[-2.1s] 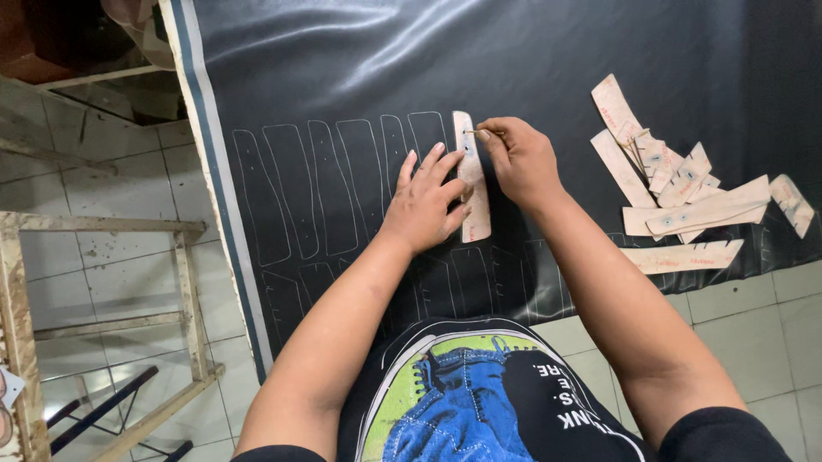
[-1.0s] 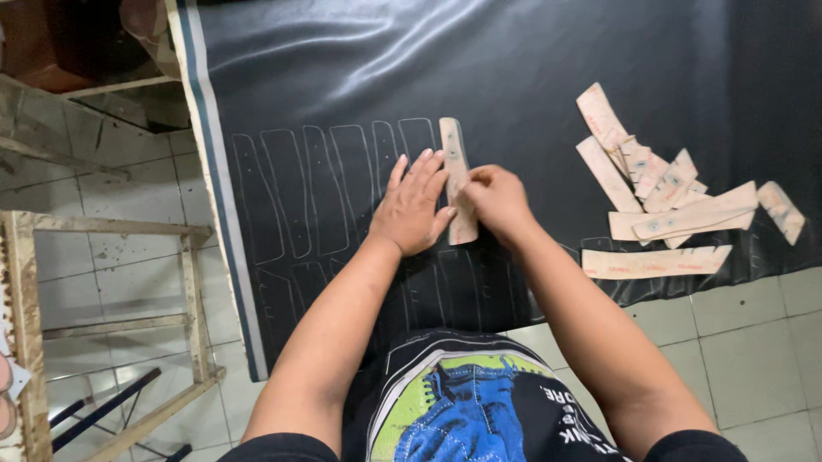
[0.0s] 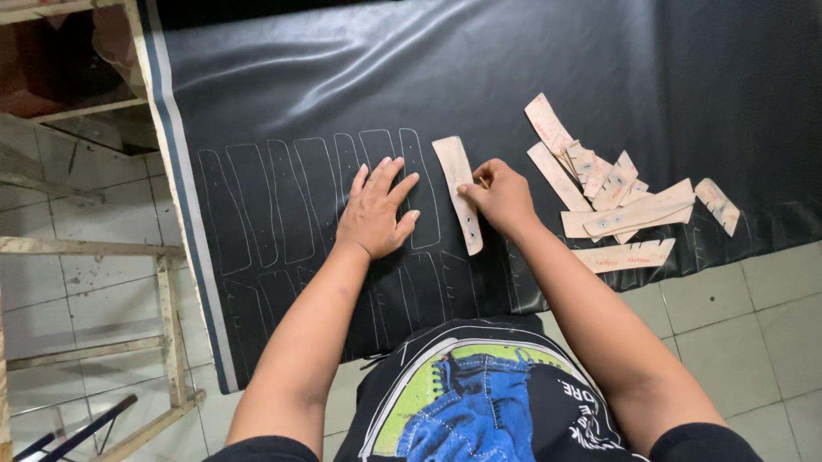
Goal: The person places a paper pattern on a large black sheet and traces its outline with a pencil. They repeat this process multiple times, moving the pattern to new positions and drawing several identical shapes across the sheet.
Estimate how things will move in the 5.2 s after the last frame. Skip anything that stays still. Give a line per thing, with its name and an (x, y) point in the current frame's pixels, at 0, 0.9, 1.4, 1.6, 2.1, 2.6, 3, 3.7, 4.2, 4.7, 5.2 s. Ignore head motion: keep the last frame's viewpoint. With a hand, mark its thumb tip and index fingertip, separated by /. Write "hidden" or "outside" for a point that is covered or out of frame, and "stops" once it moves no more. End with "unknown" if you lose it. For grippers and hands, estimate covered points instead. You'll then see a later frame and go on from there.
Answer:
tapered beige paper pattern: (460, 195) (446, 183) stops
thin tracing pencil: hidden hidden hidden hidden hidden hidden hidden (435, 178) (429, 121) (451, 122) (467, 186)
left hand: (417, 215)/(413, 174) (447, 224)/(432, 170) (447, 224)/(434, 169) (448, 223)/(435, 169) (448, 224)/(436, 170) (447, 224)/(435, 169) (449, 224)/(451, 196) (469, 219)/(458, 219) (465, 218)/(460, 208) (461, 217)/(460, 211) (449, 219)/(454, 205)
right hand: (461, 187)/(480, 177) (464, 214)/(459, 171) (464, 216)/(459, 170) (464, 215)/(460, 170) (464, 216)/(460, 170) (463, 216)/(460, 170) (464, 208)/(463, 171) (434, 184)/(439, 182) (425, 120)/(428, 118) (451, 115)/(454, 111) (471, 191)/(470, 185)

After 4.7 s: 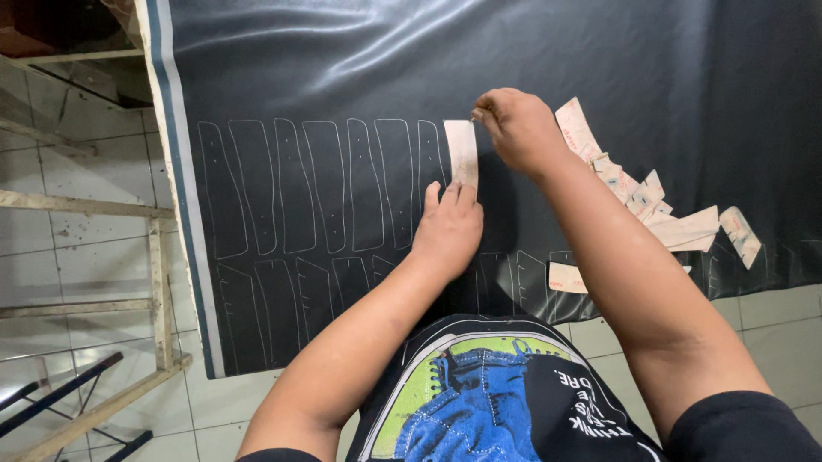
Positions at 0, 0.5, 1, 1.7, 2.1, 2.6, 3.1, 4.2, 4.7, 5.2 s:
tapered beige paper pattern: (465, 177) (466, 180) (466, 181) (466, 181) (466, 182) (466, 181) (465, 180) (498, 184) stops
thin tracing pencil: (475, 118) (485, 190) (484, 240) (472, 241) (477, 195) (482, 220) (521, 206) hidden (523, 217) (521, 217)
left hand: (473, 220)/(471, 213) (460, 221)/(467, 207) (464, 231)/(466, 207) (461, 203)/(466, 191) (455, 194)/(462, 190) (461, 202)/(462, 192) (476, 208)/(463, 169) (483, 222)/(480, 172) stops
right hand: (476, 111)/(479, 107) (487, 196)/(487, 190) (487, 249)/(488, 241) (473, 246)/(474, 239) (477, 201)/(478, 196) (483, 225)/(483, 219) (517, 214)/(516, 205) (504, 210)/(515, 201) (507, 218)/(509, 198) (507, 221)/(507, 197)

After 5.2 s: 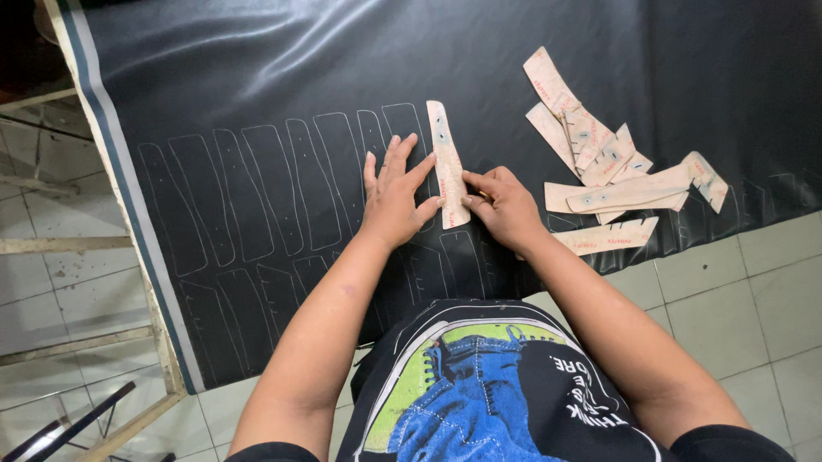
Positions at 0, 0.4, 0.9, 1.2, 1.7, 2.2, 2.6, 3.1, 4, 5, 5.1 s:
thin tracing pencil: (480, 194) (480, 194) (483, 198) (483, 199) (452, 145) (435, 146) (433, 97) (447, 103) (476, 220) (469, 155) (461, 131)
left hand: (441, 203)/(433, 156) (442, 203)/(434, 156) (442, 204)/(434, 166) (442, 202)/(436, 164) (464, 207)/(448, 177) (464, 210)/(458, 186) (465, 206)/(459, 194) (462, 202)/(458, 182) (443, 196)/(447, 182) stops
right hand: (466, 200)/(464, 175) (466, 200)/(464, 175) (466, 201)/(464, 175) (466, 201)/(463, 176) (460, 154)/(457, 148) (432, 145)/(438, 142) (431, 95)/(434, 90) (445, 104)/(449, 100) (481, 228)/(481, 220) (464, 158)/(466, 155) (467, 136)/(468, 133)

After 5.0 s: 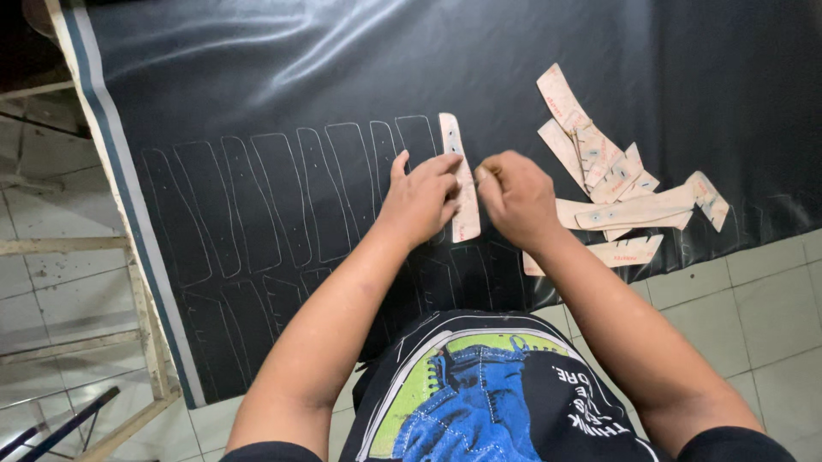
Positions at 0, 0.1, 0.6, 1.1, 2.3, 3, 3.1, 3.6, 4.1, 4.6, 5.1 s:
tapered beige paper pattern: (461, 177) (462, 177) (460, 177) (459, 178) (452, 174) (448, 179) (440, 175) (491, 185) (482, 166) stops
thin tracing pencil: (483, 171) (475, 146) (462, 133) (474, 147) hidden hidden hidden hidden hidden hidden hidden
pile of beige paper patterns: (616, 182) (616, 182) (616, 182) (616, 182) (645, 147) (664, 134) stops
left hand: (452, 202)/(453, 192) (453, 204)/(454, 194) (450, 202)/(454, 194) (452, 204)/(453, 191) (466, 218)/(449, 167) (477, 222)/(465, 181) (467, 218)/(450, 178) (455, 193)/(451, 188) (482, 212)/(465, 156) (479, 210)/(468, 153) unknown
right hand: (478, 173)/(479, 170) (481, 151)/(482, 147) (469, 134)/(469, 129) (480, 148)/(480, 144) (581, 178)/(597, 147) (568, 123)/(576, 93) (553, 145)/(560, 115) (523, 194)/(506, 208) (491, 191)/(500, 178) (500, 195)/(497, 167) (499, 197)/(497, 167)

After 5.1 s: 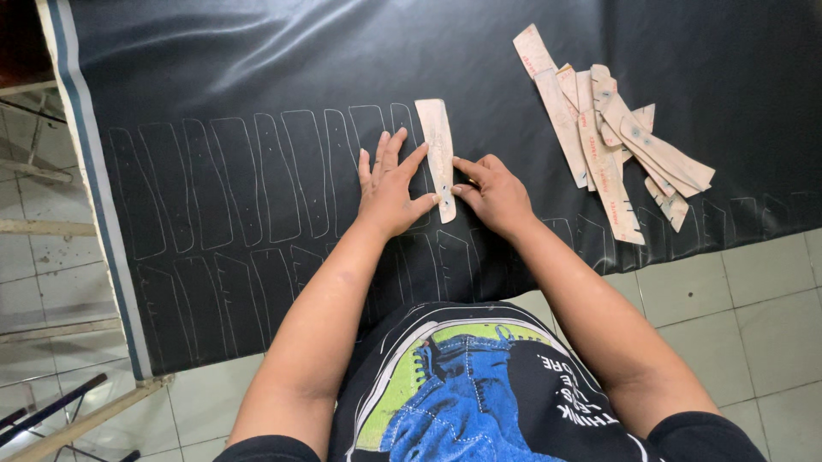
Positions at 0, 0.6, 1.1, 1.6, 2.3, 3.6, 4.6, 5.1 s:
thin tracing pencil: hidden hidden hidden hidden (427, 151) (456, 124) (452, 224) (440, 174)
right hand: (456, 189)/(454, 160) (456, 189)/(454, 160) (457, 189)/(455, 159) (457, 181)/(455, 157) (424, 152)/(432, 148) (454, 122)/(459, 119) (453, 231)/(457, 224) (443, 181)/(443, 176)

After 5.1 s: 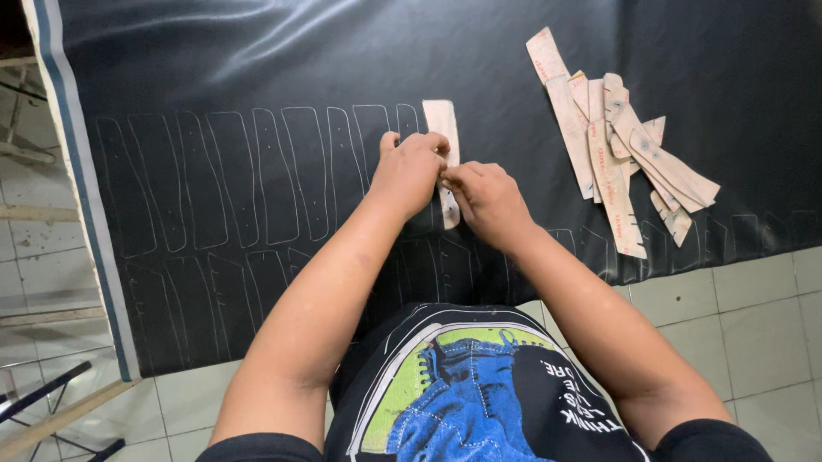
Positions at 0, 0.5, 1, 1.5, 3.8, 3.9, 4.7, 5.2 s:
tapered beige paper pattern: (448, 160) (448, 163) (447, 163) (446, 165) (484, 168) (481, 157) (476, 166) (477, 167)
thin tracing pencil: (444, 180) (460, 195) (460, 208) hidden hidden hidden hidden hidden
left hand: (436, 172)/(444, 176) (441, 176)/(446, 176) (441, 178)/(446, 175) (438, 181)/(443, 166) (559, 394)/(541, 391) (527, 268)/(543, 260) (464, 225)/(461, 173) (464, 222)/(464, 172)
right hand: (448, 187)/(448, 182) (463, 198)/(464, 193) (461, 213)/(463, 208) (457, 188)/(461, 145) (488, 191)/(500, 186) (486, 189)/(500, 179) (496, 215)/(493, 183) (496, 216)/(493, 183)

